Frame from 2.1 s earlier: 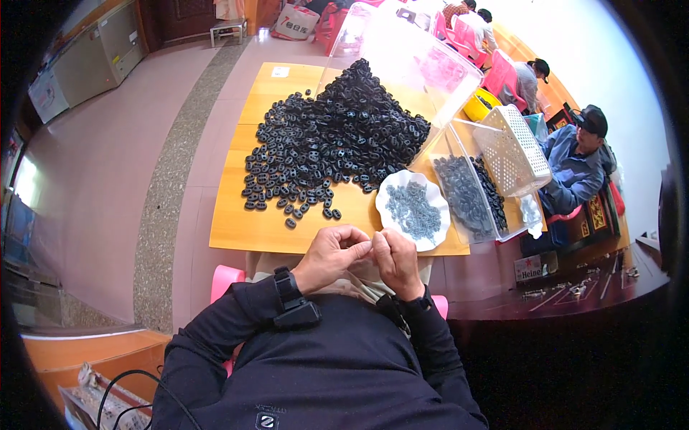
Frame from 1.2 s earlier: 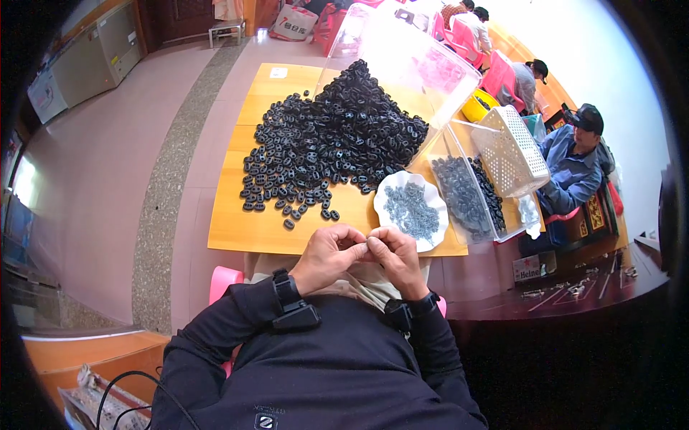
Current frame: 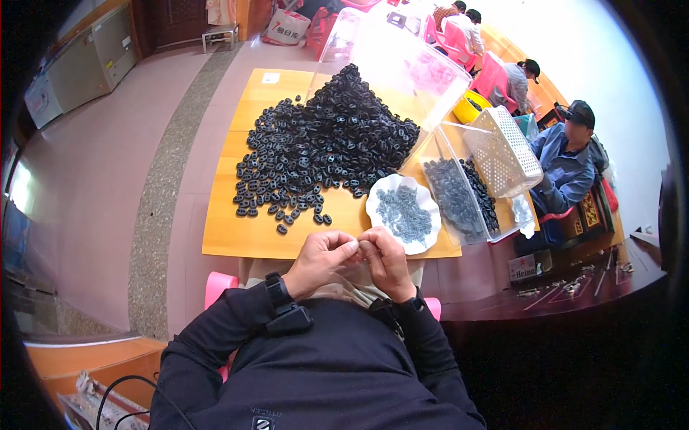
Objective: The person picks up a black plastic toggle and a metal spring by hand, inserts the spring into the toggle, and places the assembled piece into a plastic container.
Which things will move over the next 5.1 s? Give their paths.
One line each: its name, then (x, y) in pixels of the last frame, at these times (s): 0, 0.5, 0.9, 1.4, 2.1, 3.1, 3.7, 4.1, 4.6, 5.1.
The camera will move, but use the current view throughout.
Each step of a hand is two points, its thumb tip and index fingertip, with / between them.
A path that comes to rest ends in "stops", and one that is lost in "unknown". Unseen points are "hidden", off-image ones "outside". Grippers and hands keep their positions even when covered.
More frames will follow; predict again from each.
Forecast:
right hand: (364, 242)/(362, 242) (363, 240)/(363, 246) (362, 243)/(361, 247) (360, 245)/(359, 245) (358, 247)/(355, 244) (358, 252)/(358, 252) stops

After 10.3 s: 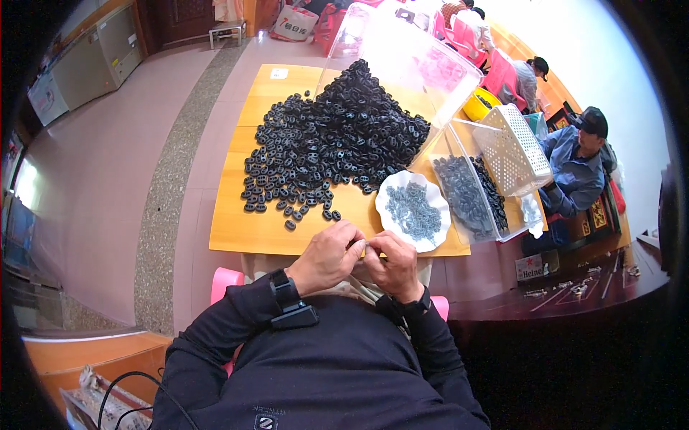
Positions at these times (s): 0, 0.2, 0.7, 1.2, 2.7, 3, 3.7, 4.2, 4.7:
right hand: (370, 247)/(372, 245) (370, 247)/(369, 246) (378, 243)/(370, 249) (368, 245)/(369, 247) (370, 242)/(364, 238) (368, 241)/(364, 235) (367, 241)/(364, 237) (367, 243)/(368, 242) (409, 223)/(412, 221)

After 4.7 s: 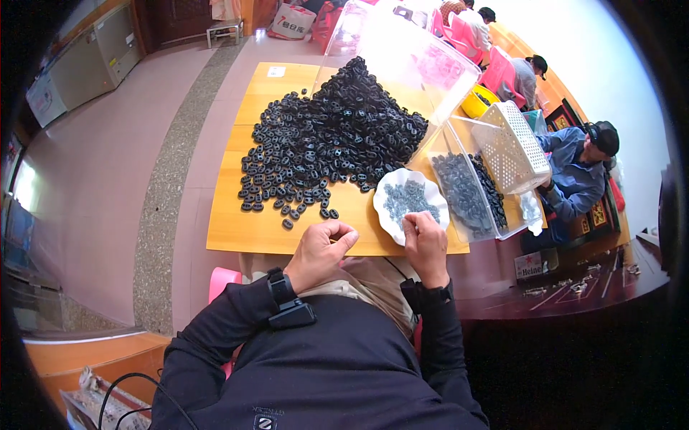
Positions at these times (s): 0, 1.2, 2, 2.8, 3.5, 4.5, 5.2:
black plastic toggle: hidden (362, 241) (360, 240) (360, 243) (364, 244) (336, 225) (319, 217)
left hand: (355, 236)/(354, 241) (356, 240)/(364, 235) (353, 238)/(357, 235) (355, 240)/(358, 236) (359, 242)/(362, 239) (333, 229)/(336, 222) (314, 219)/(313, 212)
right hand: (408, 221)/(410, 219) (372, 239)/(371, 237) (369, 240)/(368, 240) (368, 243)/(368, 242) (370, 243)/(365, 244) (363, 228)/(363, 223) (340, 221)/(345, 217)

